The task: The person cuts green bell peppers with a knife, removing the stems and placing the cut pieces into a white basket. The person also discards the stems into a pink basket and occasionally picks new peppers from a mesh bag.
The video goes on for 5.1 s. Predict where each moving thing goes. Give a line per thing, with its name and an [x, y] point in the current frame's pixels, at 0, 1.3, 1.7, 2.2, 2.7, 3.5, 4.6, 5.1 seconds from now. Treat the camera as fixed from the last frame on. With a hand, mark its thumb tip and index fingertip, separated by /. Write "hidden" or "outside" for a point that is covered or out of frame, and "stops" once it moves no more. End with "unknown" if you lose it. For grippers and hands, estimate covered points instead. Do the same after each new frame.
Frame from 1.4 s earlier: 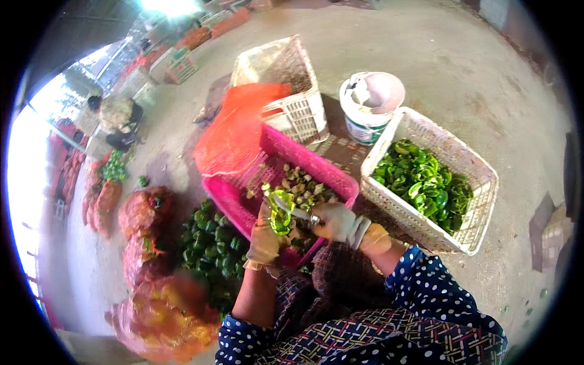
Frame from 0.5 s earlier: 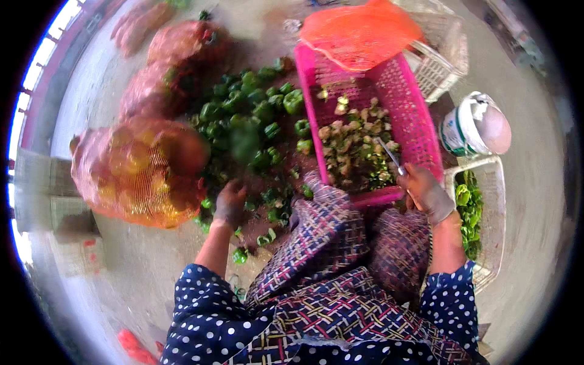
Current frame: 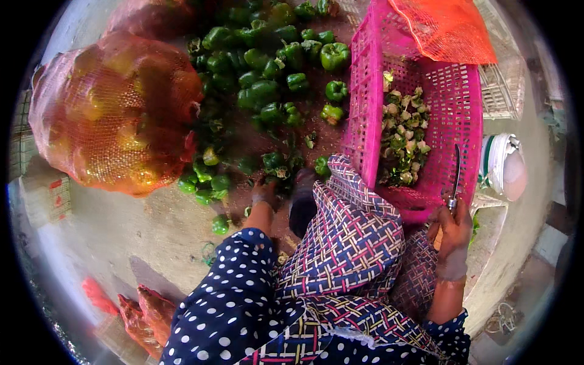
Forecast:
curved knife: [455, 178] [492, 215] [537, 273] [503, 201] [517, 251] [497, 262] [482, 271] [463, 171]
green bell pepper: hidden [434, 240] [497, 281] [469, 198] [495, 248] [490, 253] hidden hidden
left hand: [281, 197]/[273, 179] [436, 259]/[441, 216] [496, 282]/[501, 255] [476, 196]/[469, 191] [486, 252]/[495, 225] [480, 272]/[480, 257] [505, 255]/[508, 236] [264, 172]/[261, 160]
right hand: [445, 206]/[445, 195] [444, 262]/[460, 220] [493, 301]/[513, 278] [475, 208]/[483, 199] [510, 252]/[509, 241] [478, 282]/[481, 265] [469, 269]/[462, 265] [448, 201]/[444, 190]

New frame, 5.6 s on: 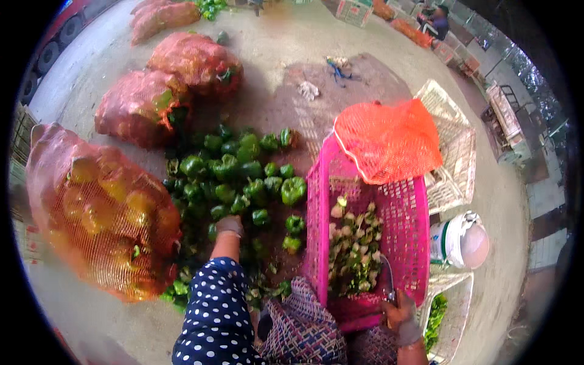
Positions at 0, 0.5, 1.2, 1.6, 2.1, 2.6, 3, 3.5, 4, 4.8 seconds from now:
curved knife: [388, 278] [368, 269] [438, 335] [415, 345] [389, 354] [438, 352] [447, 349] [454, 342] [414, 342] [419, 338]
green bell pepper: [219, 231] [284, 251] outside outside outside outside outside [437, 347] outside outside
left hand: [240, 229]/[240, 223] [289, 261]/[276, 233] outside/[383, 344] outside/[382, 352] outside/[393, 350] outside/[390, 320] [431, 351]/[429, 326] [432, 341]/[433, 326] [399, 348]/[399, 343] outside/[404, 346]
right hand: [383, 303]/[388, 294] [366, 305]/[357, 291] outside/[401, 355] outside outside outside/[408, 362] [414, 364]/[432, 341] [442, 349]/[447, 342] [393, 361]/[398, 353] [400, 356]/[404, 345]

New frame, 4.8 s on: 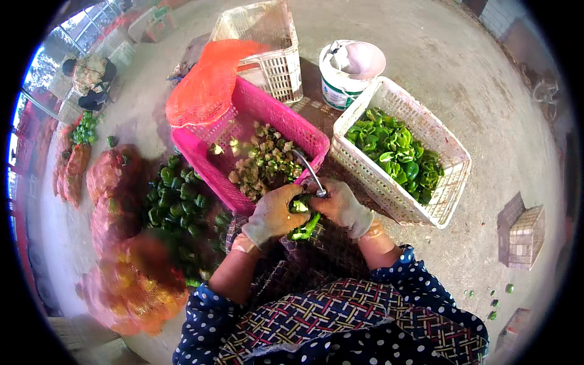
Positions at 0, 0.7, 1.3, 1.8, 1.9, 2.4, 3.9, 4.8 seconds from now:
curved knife: [311, 173] [324, 186] [381, 158] [314, 176] [304, 171] [330, 159] [247, 173] [229, 198]
green bell pepper: [303, 219] [303, 218] [277, 181] [299, 186] [294, 189] [314, 167] hidden hidden
left hand: [306, 216]/[301, 191] [300, 206]/[299, 187] [275, 189]/[271, 168] [295, 196]/[298, 182] [291, 194]/[293, 183] [313, 172]/[309, 157] [207, 206]/[198, 201] [210, 224]/[191, 203]
right hand: [308, 202]/[305, 190] [315, 207]/[319, 198] [363, 182]/[365, 175] [308, 193]/[310, 179] [304, 193]/[306, 182] [318, 177]/[315, 174] [251, 185]/[258, 176] [236, 225]/[231, 210]

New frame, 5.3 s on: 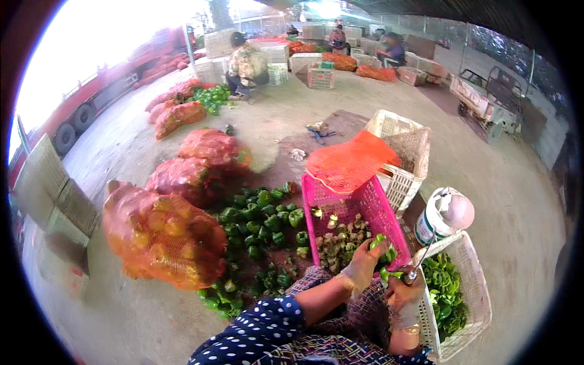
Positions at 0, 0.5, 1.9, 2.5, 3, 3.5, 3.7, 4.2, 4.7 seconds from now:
curved knife: [422, 256] [453, 277] [453, 276] [388, 273] [397, 275] [421, 276] [441, 282] [478, 313] [442, 292]
green bell pepper: [383, 253] [390, 271] [379, 286] [378, 293] [374, 288] [395, 288] [406, 287] [453, 303] hidden
left hand: [392, 244]/[389, 240] [383, 277]/[389, 263] [383, 264]/[385, 266] [385, 284]/[384, 278] [378, 276]/[377, 273] [400, 285]/[404, 278] [398, 287]/[408, 284] [453, 303]/[453, 295] [422, 297]/[421, 294]
right hand: [397, 276]/[402, 266] [434, 293]/[439, 283] [431, 292]/[439, 287] [378, 292]/[380, 289] [376, 292]/[377, 283] [405, 287]/[402, 284] [421, 288]/[419, 285] [458, 307]/[458, 302] [431, 301]/[439, 297]

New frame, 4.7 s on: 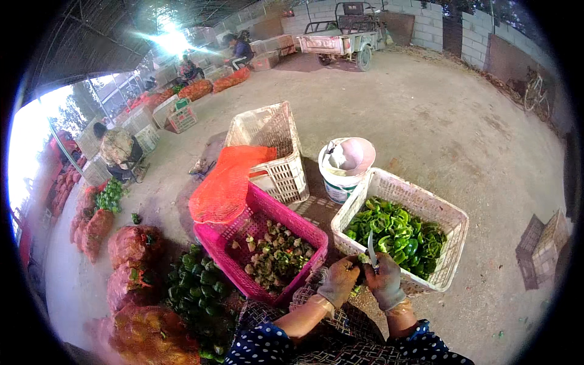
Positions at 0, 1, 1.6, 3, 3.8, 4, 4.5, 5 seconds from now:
curved knife: [372, 251] [351, 241] [269, 243] [238, 232] [308, 257] [299, 264] hidden hidden
large green bell pepper: hidden [216, 261] [216, 261] [269, 245] [319, 277] [313, 271] [326, 277] [321, 278]
left hand: [357, 267]/[356, 262] [257, 266]/[253, 257] [246, 304]/[239, 302] [224, 290]/[213, 264] [301, 294]/[293, 270] [288, 274]/[295, 261] [302, 274]/[297, 262] [289, 287]/[286, 273]
right hand: [367, 265]/[373, 257] [340, 257]/[342, 250] [275, 259]/[277, 259] [240, 252]/[232, 247] [310, 283]/[307, 268] [307, 287]/[297, 270] [314, 273]/[311, 261] [320, 272]/[321, 259]

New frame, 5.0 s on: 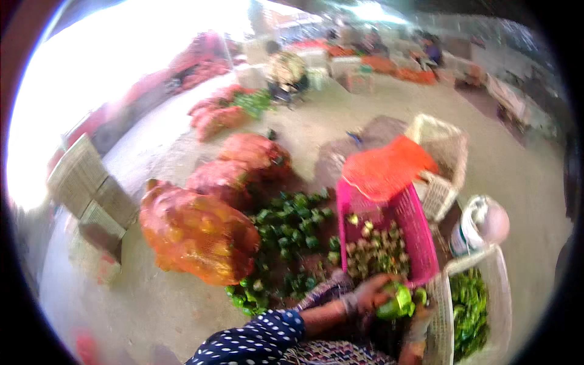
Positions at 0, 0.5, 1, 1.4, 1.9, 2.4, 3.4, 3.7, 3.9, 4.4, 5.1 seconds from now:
curved knife: hidden hidden [407, 298] [401, 311] [406, 313] [403, 294] [397, 296] [400, 294] [402, 298] [427, 303] [482, 311]
large green bell pepper: [396, 302] [366, 307] [350, 315] [344, 321] [358, 313] [364, 313] [362, 305] [360, 311] [354, 313] [357, 310] [376, 304]
left hand: [393, 293]/[398, 280] [390, 309]/[397, 280] [390, 308]/[391, 300] [384, 305]/[387, 301] [379, 302]/[388, 294] [385, 311]/[400, 291] [393, 311]/[396, 279] [395, 311]/[397, 293] [391, 310]/[393, 294] [386, 297]/[387, 277] [383, 318]/[399, 288]
right hand: [415, 297]/[422, 288] [480, 302]/[487, 301] [392, 316]/[401, 306] [384, 326]/[392, 317] [383, 325]/[392, 316] [388, 316]/[398, 302] [396, 315]/[404, 302] [398, 314]/[403, 301] [400, 315]/[402, 301] [409, 312]/[414, 300] [466, 316]/[476, 309]

